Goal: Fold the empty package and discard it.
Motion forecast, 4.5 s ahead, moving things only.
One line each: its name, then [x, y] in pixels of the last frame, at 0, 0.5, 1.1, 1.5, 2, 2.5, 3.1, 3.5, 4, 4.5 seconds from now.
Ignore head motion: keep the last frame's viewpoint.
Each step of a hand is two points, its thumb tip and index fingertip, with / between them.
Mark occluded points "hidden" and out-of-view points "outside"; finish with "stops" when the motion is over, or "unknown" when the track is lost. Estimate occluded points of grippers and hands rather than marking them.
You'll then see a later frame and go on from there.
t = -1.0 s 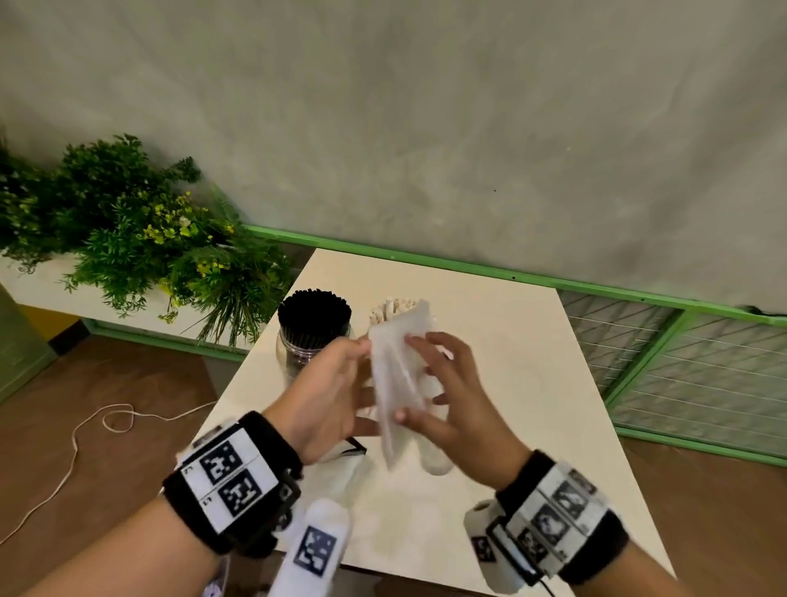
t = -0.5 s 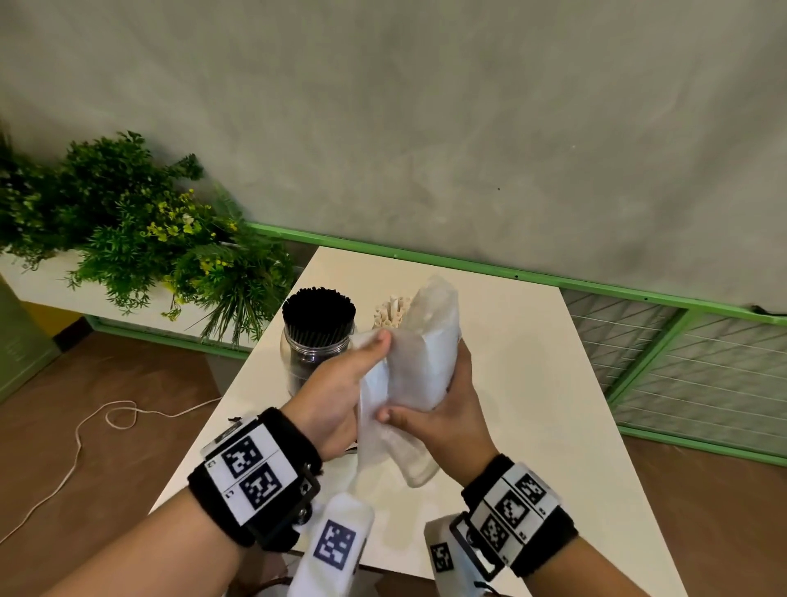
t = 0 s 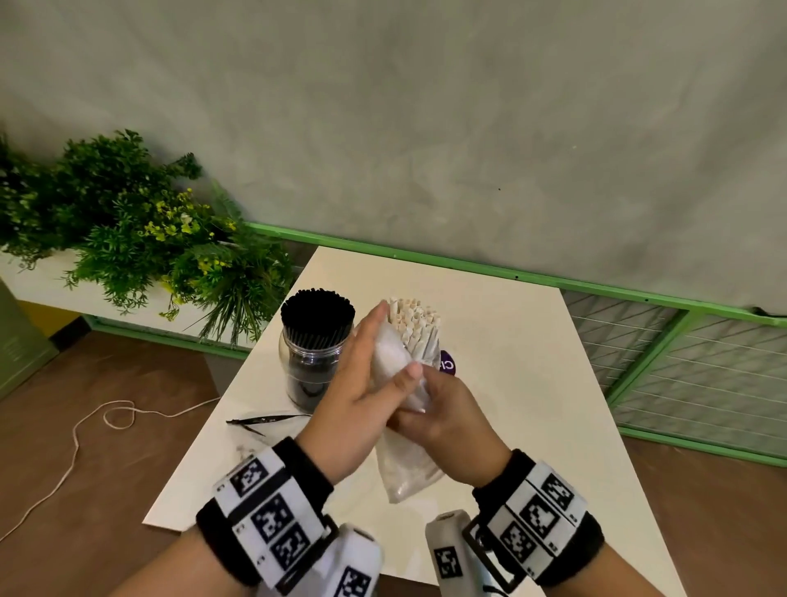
white translucent plastic package: [401, 400] [382, 357] [388, 371] [377, 389] hidden hidden outside outside hidden hidden
frosted Dazy bag with black zipper: [268, 438] [268, 438] [268, 438] [268, 438] [268, 438] [268, 438] [268, 438] [268, 438] [282, 443] [317, 449]
left hand: [426, 363]/[394, 301] [361, 322]/[350, 324] [382, 343]/[396, 342] [419, 384]/[411, 346] unknown
right hand: [379, 409]/[382, 389] [378, 404]/[411, 327] [386, 394]/[390, 329] [360, 407]/[378, 340] unknown

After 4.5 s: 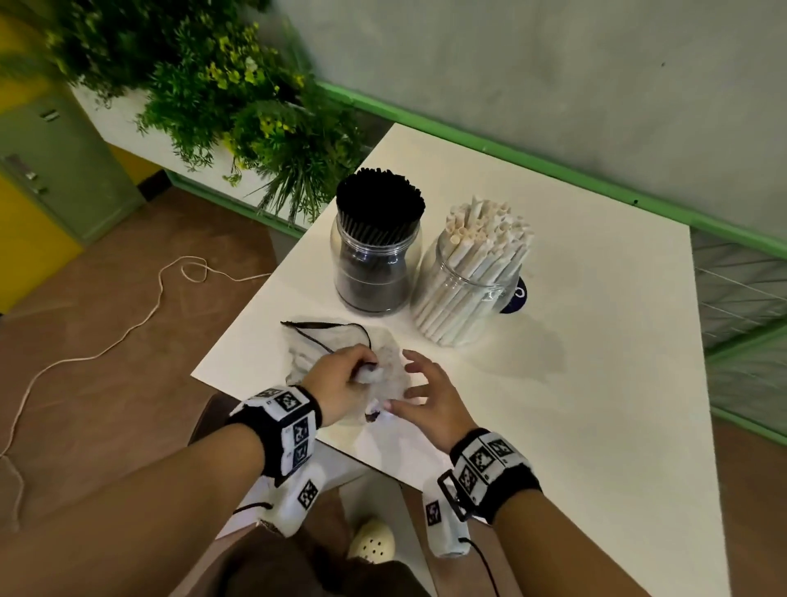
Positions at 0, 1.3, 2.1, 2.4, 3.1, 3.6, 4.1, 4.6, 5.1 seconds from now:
frosted Dazy bag with black zipper: [350, 369] [400, 398] [402, 386] [405, 398] [396, 427] [414, 416] [399, 384] [370, 377] [383, 359]
left hand: [364, 380]/[377, 364] [345, 322]/[310, 322] [302, 411]/[280, 417] [319, 440]/[294, 440] [262, 456]/[283, 373] [320, 436]/[332, 419] [303, 389]/[285, 378] [313, 414]/[314, 394] [389, 359]/[387, 343]
right hand: [384, 407]/[403, 355] [453, 451]/[477, 403] [500, 464]/[505, 454] [437, 430]/[463, 371] [467, 448]/[451, 457] [490, 430]/[487, 472] [440, 451]/[442, 413] [436, 386]/[433, 379] [445, 379]/[456, 354]

